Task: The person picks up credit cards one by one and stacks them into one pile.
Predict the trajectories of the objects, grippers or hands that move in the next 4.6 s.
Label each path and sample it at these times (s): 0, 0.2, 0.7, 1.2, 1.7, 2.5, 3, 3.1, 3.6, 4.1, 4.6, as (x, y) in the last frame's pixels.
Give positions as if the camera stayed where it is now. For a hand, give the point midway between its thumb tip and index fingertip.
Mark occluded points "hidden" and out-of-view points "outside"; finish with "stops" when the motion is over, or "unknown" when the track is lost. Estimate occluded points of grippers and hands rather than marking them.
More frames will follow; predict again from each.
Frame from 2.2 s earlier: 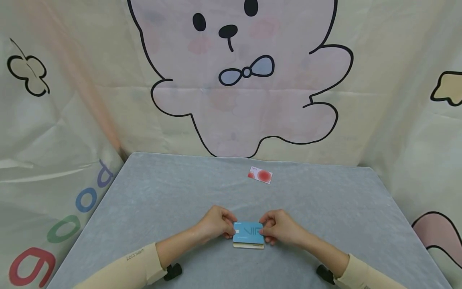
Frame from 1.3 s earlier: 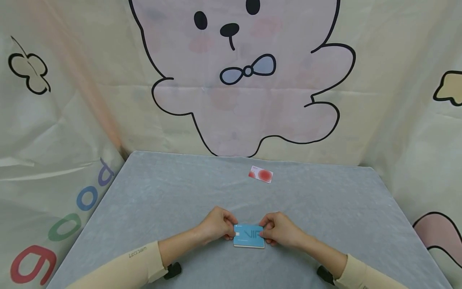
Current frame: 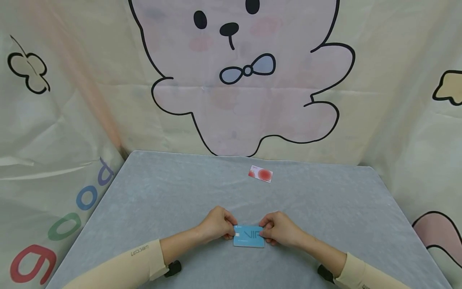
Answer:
left hand: (239, 234) (239, 234) (238, 228) (237, 206) (241, 192) (247, 176) (250, 170) (251, 169) stops
right hand: (262, 235) (262, 235) (264, 230) (272, 214) (277, 203) (281, 185) (283, 176) (282, 174) (280, 173) (276, 174) (274, 177)

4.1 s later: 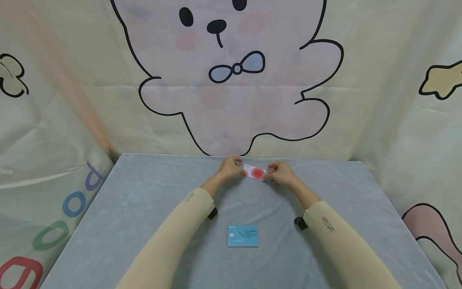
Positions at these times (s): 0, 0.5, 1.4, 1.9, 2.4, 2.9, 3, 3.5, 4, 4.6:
red and white card: (254, 173) (254, 172) (253, 173) (251, 172) (250, 174) (249, 177) (249, 178) (247, 180) (245, 184) (243, 188)
left hand: (247, 168) (247, 170) (246, 171) (244, 172) (244, 172) (242, 175) (242, 176) (240, 179) (238, 183) (236, 186)
right hand: (269, 172) (267, 175) (266, 175) (264, 173) (264, 175) (262, 176) (262, 176) (261, 179) (259, 182) (258, 187)

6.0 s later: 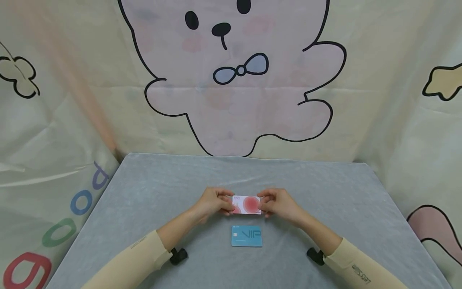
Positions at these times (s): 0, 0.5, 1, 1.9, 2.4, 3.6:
red and white card: (246, 205) (247, 213) (246, 221) (247, 232) stops
left hand: (238, 202) (239, 209) (238, 218) (239, 230) (239, 232) (237, 234)
right hand: (261, 203) (261, 210) (260, 218) (260, 230) (260, 233) (260, 234)

